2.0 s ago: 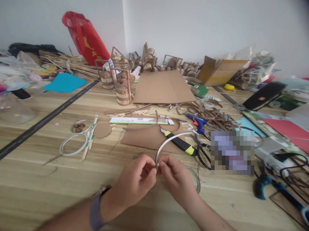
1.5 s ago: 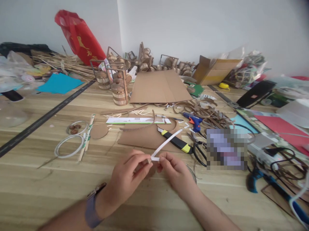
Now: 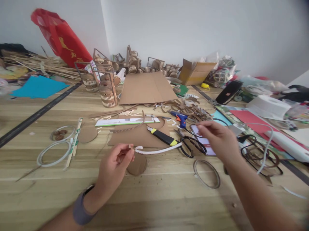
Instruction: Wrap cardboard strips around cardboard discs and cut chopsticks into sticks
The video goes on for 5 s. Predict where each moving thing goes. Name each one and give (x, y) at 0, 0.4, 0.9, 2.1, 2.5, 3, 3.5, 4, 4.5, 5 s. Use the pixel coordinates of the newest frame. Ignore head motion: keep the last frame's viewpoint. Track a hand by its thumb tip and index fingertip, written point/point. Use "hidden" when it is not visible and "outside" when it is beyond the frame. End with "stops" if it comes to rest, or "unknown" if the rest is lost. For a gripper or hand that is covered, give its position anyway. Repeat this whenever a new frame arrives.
corrugated cardboard strip: (155, 152) (157, 154) (157, 155) (148, 151) (144, 139) (128, 120) (138, 131) (148, 142) (158, 162) (195, 164)
white tape backing paper: (158, 151) (160, 153) (160, 155) (164, 159) (183, 145) hidden hidden hidden hidden hidden
left hand: (133, 149)/(134, 147) (135, 150)/(134, 148) (135, 151)/(133, 148) (124, 138)/(123, 138) (108, 129)/(109, 130) (91, 126)/(94, 124) (101, 130)/(103, 128) (122, 135)/(119, 137) (134, 156)/(132, 156) (138, 169)/(132, 159)
right hand: (198, 128)/(196, 130) outside outside (179, 149)/(180, 155) (207, 139)/(209, 143) outside (308, 155)/(299, 154) (286, 146)/(271, 141) (148, 162)/(146, 159) (155, 156)/(154, 157)

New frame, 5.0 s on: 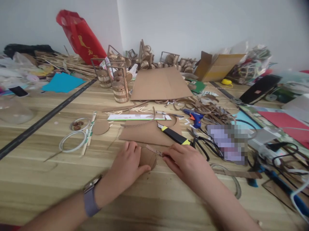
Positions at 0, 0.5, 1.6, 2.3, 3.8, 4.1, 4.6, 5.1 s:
corrugated cardboard strip: (212, 169) (206, 165) (197, 164) (197, 165) stops
cardboard disc with black print: (146, 158) (139, 143) (147, 160) (148, 157) (139, 156) (142, 152) (147, 157) (148, 160)
left hand: (147, 165)/(141, 155) (139, 142)/(140, 141) (146, 161)/(150, 161) (146, 157)/(149, 157) (137, 151)/(143, 152) (147, 156)/(146, 152) (146, 158)/(145, 161) (146, 160)/(144, 164)
right hand: (166, 155)/(164, 156) (165, 162)/(164, 164) (160, 163)/(159, 166) (161, 163)/(160, 167) (161, 162)/(162, 169) (161, 162)/(162, 169) (162, 163)/(161, 168) (162, 162)/(164, 170)

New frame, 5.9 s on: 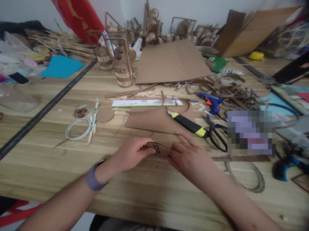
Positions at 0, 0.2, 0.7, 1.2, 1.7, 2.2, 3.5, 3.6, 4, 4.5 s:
corrugated cardboard strip: (214, 158) (214, 159) (215, 161) (218, 163) (173, 154) (186, 145) (182, 136) (183, 135) (178, 133) (176, 138)
cardboard disc with black print: (156, 149) (157, 149) (156, 150) (156, 150) (156, 147) (151, 140) (153, 140) (153, 140) (153, 140) (150, 143)
left hand: (155, 149)/(154, 153) (156, 150)/(154, 153) (155, 150)/(154, 153) (155, 152)/(156, 154) (154, 149)/(153, 153) (149, 142)/(148, 145) (149, 141)/(148, 144) (149, 141)/(148, 144) (149, 142)/(147, 146) (155, 149)/(152, 142)
right hand: (171, 151)/(173, 159) (171, 151)/(173, 158) (170, 151)/(174, 159) (169, 152)/(175, 159) (173, 161)/(174, 165) (180, 164)/(190, 176) (164, 145)/(164, 140) (165, 145)/(164, 140) (163, 144)/(162, 141) (161, 150)/(160, 146)

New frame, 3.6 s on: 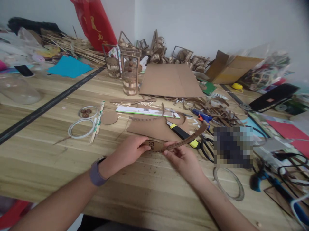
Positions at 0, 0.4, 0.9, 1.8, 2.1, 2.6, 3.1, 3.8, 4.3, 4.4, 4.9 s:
corrugated cardboard strip: (181, 144) (176, 142) (175, 145) (177, 148) (178, 148) (177, 148) (173, 151) (168, 155) (165, 155) (177, 151) (188, 146)
cardboard disc with black print: (153, 146) (153, 146) (152, 148) (151, 153) (150, 151) (151, 152) (152, 154) (153, 157) (156, 157) (159, 149) (171, 143)
left hand: (149, 146)/(149, 149) (150, 147)/(147, 151) (156, 154)/(153, 148) (156, 157)/(158, 157) (156, 155)/(157, 155) (156, 157)/(158, 158) (156, 159)/(158, 160) (157, 161)/(155, 160) (158, 162)/(163, 156) (162, 159)/(162, 138) (155, 142)/(157, 144)
right hand: (164, 151)/(163, 147) (163, 151)/(161, 148) (161, 155)/(160, 152) (159, 160)/(162, 157) (161, 157)/(164, 154) (159, 158)/(161, 156) (160, 160)/(159, 157) (162, 160)/(159, 161) (161, 162)/(160, 165) (165, 155)/(165, 157) (175, 148)/(174, 149)

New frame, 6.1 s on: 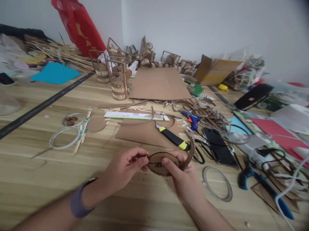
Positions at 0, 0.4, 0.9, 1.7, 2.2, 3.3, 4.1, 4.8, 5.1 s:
corrugated cardboard strip: (184, 166) (180, 170) (176, 168) (170, 167) (160, 161) (160, 159) (159, 164) (155, 167) (157, 171)
cardboard disc with black print: (163, 164) (161, 166) (159, 164) (154, 163) (145, 156) (146, 156) (146, 161) (144, 161) (147, 165)
left hand: (149, 158)/(151, 159) (150, 162)/(150, 166) (150, 159)/(152, 160) (164, 171)/(168, 158) (153, 157)/(154, 150) (151, 158)/(154, 150) (152, 164)/(155, 157) (152, 166)/(154, 163) (154, 171)/(158, 166)
right hand: (162, 159)/(161, 159) (160, 160)/(158, 161) (159, 159)/(159, 161) (158, 157)/(153, 156) (164, 155)/(164, 152) (164, 156)/(166, 153) (160, 161)/(161, 160) (156, 164)/(154, 161) (159, 164)/(156, 160)

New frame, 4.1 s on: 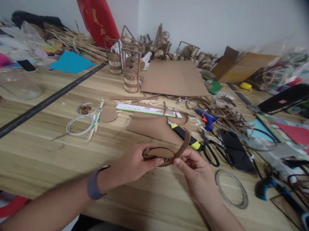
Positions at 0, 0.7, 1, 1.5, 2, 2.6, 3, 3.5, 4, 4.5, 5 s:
corrugated cardboard strip: (172, 162) (168, 164) (170, 168) (167, 166) (161, 164) (165, 180) (165, 184) (168, 173) (170, 170) (170, 168) (169, 165)
cardboard disc with black print: (159, 157) (156, 157) (159, 161) (157, 161) (158, 169) (155, 172) (155, 176) (161, 174) (157, 166) (157, 167) (159, 162)
left hand: (165, 161)/(168, 154) (165, 162)/(166, 160) (167, 168)/(171, 163) (162, 168)/(164, 165) unknown
right hand: (174, 158)/(174, 157) (169, 161)/(168, 157) (172, 161)/(170, 158) (168, 163)/(165, 161) (166, 168)/(161, 163) (167, 162)/(162, 154) (166, 163)/(160, 160) (173, 173)/(170, 167) (167, 174)/(164, 167) (167, 176)/(168, 151) (179, 173)/(166, 146)

